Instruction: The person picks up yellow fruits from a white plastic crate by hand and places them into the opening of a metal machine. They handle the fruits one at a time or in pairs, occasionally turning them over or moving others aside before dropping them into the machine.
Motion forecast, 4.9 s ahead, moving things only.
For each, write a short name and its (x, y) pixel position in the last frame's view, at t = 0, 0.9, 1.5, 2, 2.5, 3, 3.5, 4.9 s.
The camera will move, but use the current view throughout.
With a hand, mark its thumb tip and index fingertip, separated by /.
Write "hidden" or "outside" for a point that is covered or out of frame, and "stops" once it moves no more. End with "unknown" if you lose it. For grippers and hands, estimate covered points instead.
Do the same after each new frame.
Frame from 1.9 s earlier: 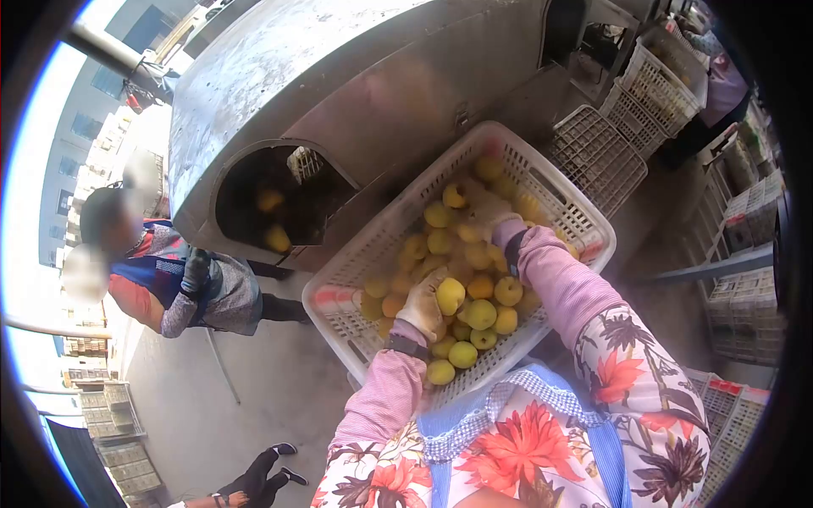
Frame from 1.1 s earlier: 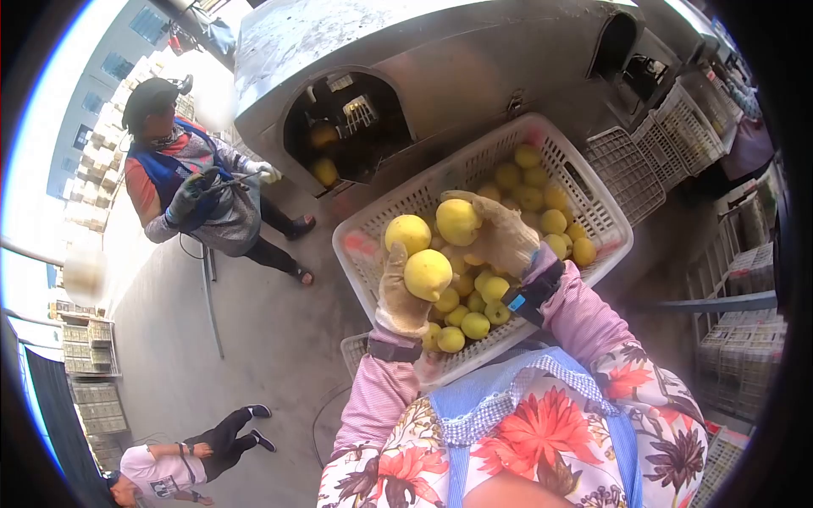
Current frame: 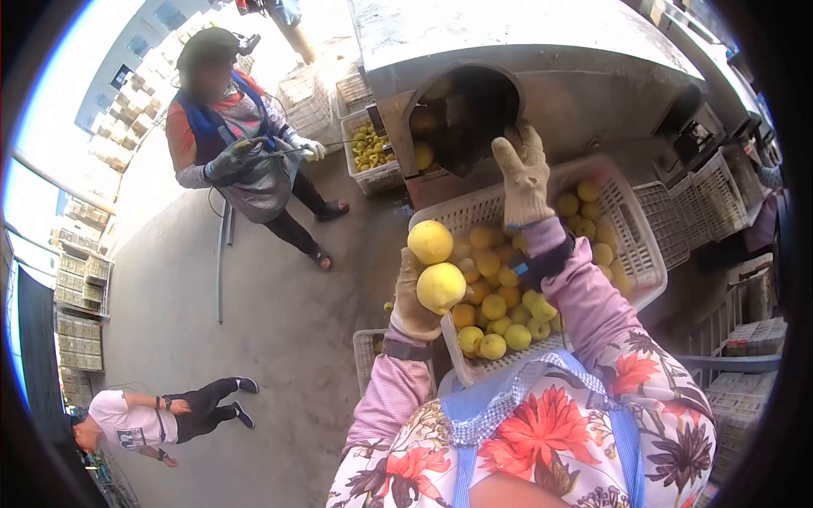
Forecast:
yellow fruit: (441, 287) (473, 268) (438, 224) (441, 119) hidden hidden hidden hidden
yellow fruit: (429, 241) (472, 189) hidden hidden hidden hidden hidden hidden
yellow fruit: hidden hidden hidden hidden (525, 239) (547, 232) (544, 246) hidden
left hand: (396, 251)/(445, 238) (442, 232)/(472, 229) (424, 221)/(440, 208) (526, 289)/(514, 274) (502, 260)/(486, 250) (493, 230)/(481, 227) (488, 235)/(485, 228) (417, 256)/(448, 246)
right hand: (494, 140)/(514, 118) (467, 204)/(482, 167) (440, 214)/(451, 150) (430, 131)/(452, 100) (529, 263)/(528, 248) (561, 220)/(542, 222) (551, 241)/(541, 230) (424, 117)/(450, 91)

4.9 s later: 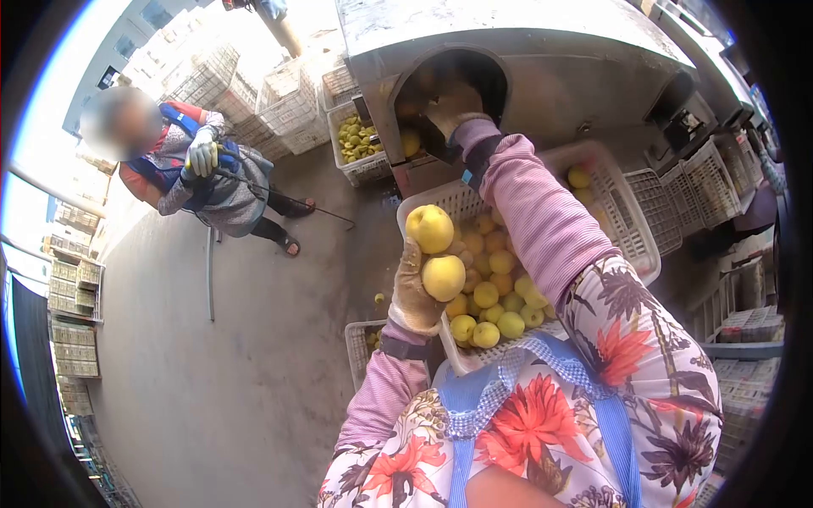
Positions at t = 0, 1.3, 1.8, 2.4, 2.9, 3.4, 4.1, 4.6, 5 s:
yellow fruit: (443, 277) (456, 184) hidden hidden hidden hidden hidden hidden hidden
yellow fruit: hidden hidden hidden hidden (517, 211) (467, 145) hidden hidden hidden
yellow fruit: hidden hidden hidden hidden (512, 250) (452, 234) (440, 211) (444, 197) (438, 128)
left hand: (409, 242)/(440, 232) (437, 202)/(426, 190) (458, 222)/(456, 213) (522, 257)/(507, 236) (512, 230)/(516, 222) (449, 210)/(433, 196) (452, 217)/(453, 203) (438, 192)/(435, 186) (414, 185)/(421, 184)
right hand: (414, 104)/(439, 78) (443, 188)/(454, 167) (423, 112)/(436, 87) (519, 244)/(513, 234) (529, 224)/(515, 195) (459, 156)/(471, 135) (446, 239)/(435, 180) (441, 224)/(444, 169) (432, 142)/(448, 111)

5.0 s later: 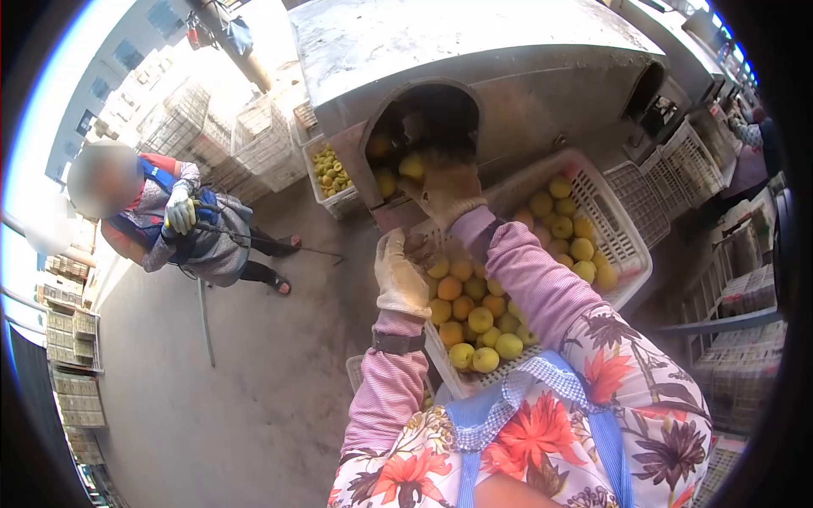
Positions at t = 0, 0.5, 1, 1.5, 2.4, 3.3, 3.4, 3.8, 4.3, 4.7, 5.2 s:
yellow fruit: hidden hidden hidden (436, 266) (434, 224) (448, 224) (441, 229) (415, 176) hidden hidden hidden
orange-yellow fruit: hidden hidden hidden hidden (409, 265) (443, 263) (438, 268) (420, 295) (445, 260) (467, 250) (414, 157)
left hand: (395, 231)/(402, 228) (466, 255)/(460, 251) (451, 276)/(442, 264) (423, 263)/(423, 253) (389, 244)/(403, 235) (425, 232)/(434, 222) (419, 241)/(426, 229) (398, 277)/(404, 269) (444, 267)/(448, 248) (472, 249)/(460, 230) (427, 259)/(425, 248)
right hand: (408, 183)/(421, 147) (474, 220)/(469, 204) (516, 229)/(501, 223) (401, 168)/(409, 142) (423, 234)/(424, 199) (436, 241)/(447, 206) (429, 246)/(441, 207) (409, 194)/(426, 153) (455, 285)/(446, 240) (462, 269)/(467, 226) (411, 172)/(421, 143)

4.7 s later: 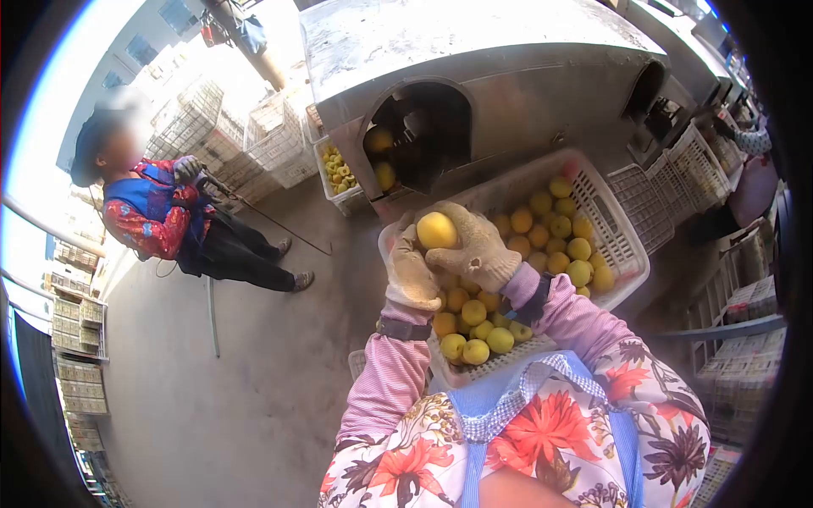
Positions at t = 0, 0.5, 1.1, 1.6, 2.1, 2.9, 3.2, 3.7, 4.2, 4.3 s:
orange-yellow fruit: (437, 231) (391, 139) hidden hidden hidden hidden hidden hidden hidden hidden
yellow-green fruit: hidden hidden (478, 229) (488, 217) (415, 171) hidden hidden hidden hidden hidden
yellow fruit: hidden hidden hidden hidden hidden (396, 265) (413, 232) hidden hidden hidden
yellow-green fruit: hidden hidden hidden hidden hidden (411, 306) (434, 288) (402, 266) (414, 218) (415, 188)
left hand: (443, 231)/(432, 211) (401, 244)/(402, 234) (443, 263)/(422, 252) (450, 259)/(423, 255) (444, 241)/(431, 248) (386, 277)/(383, 244) (405, 252)/(409, 231) (375, 256)/(392, 242) (391, 249)/(421, 243) (409, 257)/(433, 254)
right hand: (430, 250)/(439, 206) (387, 154)/(399, 125) (484, 241)/(476, 229) (506, 213)/(484, 212) (408, 188)/(424, 158) (392, 269)/(392, 254) (406, 253)/(410, 209) (395, 160)/(396, 134) (412, 243)/(421, 193) (410, 215)/(421, 172)

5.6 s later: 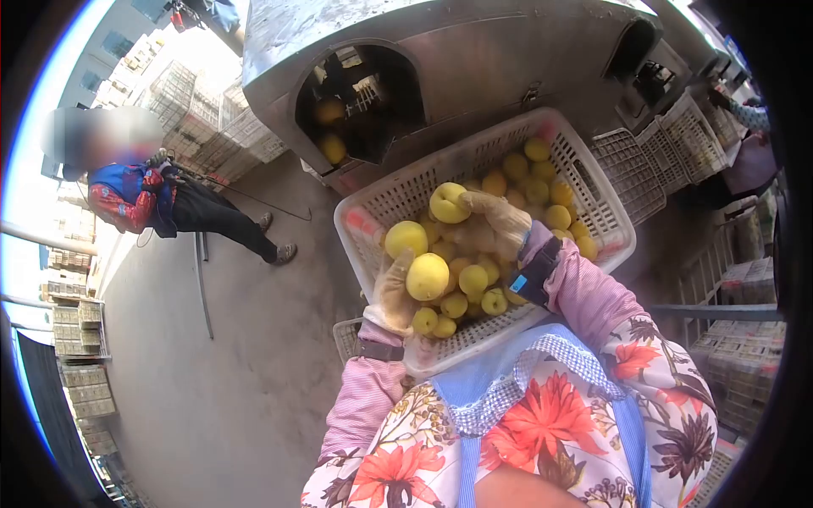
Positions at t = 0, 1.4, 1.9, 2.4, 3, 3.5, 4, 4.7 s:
yellow fruit: (406, 240) (349, 189) hidden hidden hidden hidden hidden hidden
yellow fruit: (427, 276) (368, 245) (344, 216) (368, 206) hidden hidden hidden hidden
yellow fruit: hidden hidden hidden hidden hidden (444, 230) (397, 149) hidden
left hand: (404, 250)/(416, 239) (321, 206)/(360, 199) (317, 213)/(341, 203) (321, 197)/(375, 196) (453, 314)/(439, 299) (445, 309)/(437, 295) (450, 278)/(445, 271) (411, 234)/(384, 213)
right hand: (462, 193)/(442, 199) (337, 208)/(349, 174) (340, 108)/(352, 107) (371, 228)/(362, 178) (340, 108)/(348, 83) (446, 234)/(435, 220) (391, 160)/(400, 130) (338, 142)/(350, 111)

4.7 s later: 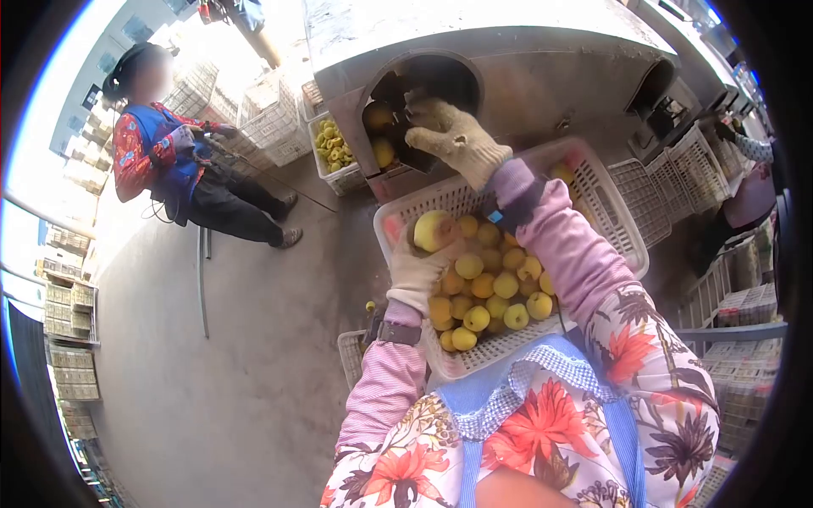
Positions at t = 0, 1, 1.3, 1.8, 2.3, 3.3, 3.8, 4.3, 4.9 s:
yellow fruit: (434, 231) (426, 150) hidden hidden hidden hidden hidden hidden hidden
yellow-green fruit: hidden (399, 225) (409, 260) (409, 231) (410, 137) hidden hidden hidden hidden
yellow-green fruit: hidden hidden hidden hidden hidden hidden (491, 207) (439, 176) hidden
yellow fruit: hidden hidden hidden hidden hidden hidden (477, 251) (424, 243) (409, 217)
left hand: (460, 240)/(429, 218) (421, 213)/(400, 182) (414, 246)/(402, 228) (429, 233)/(415, 205) (412, 219)/(414, 213) (450, 255)/(436, 239) (468, 223)/(471, 214) (417, 225)/(412, 213) (383, 213)/(401, 200)
right hand: (406, 141)/(412, 115) (407, 163)/(426, 139) (394, 142)/(414, 111) (419, 256)/(407, 197) (402, 149)/(412, 112) (462, 232)/(455, 223) (498, 225)/(483, 192) (428, 189)/(437, 157) (399, 199)/(403, 140)

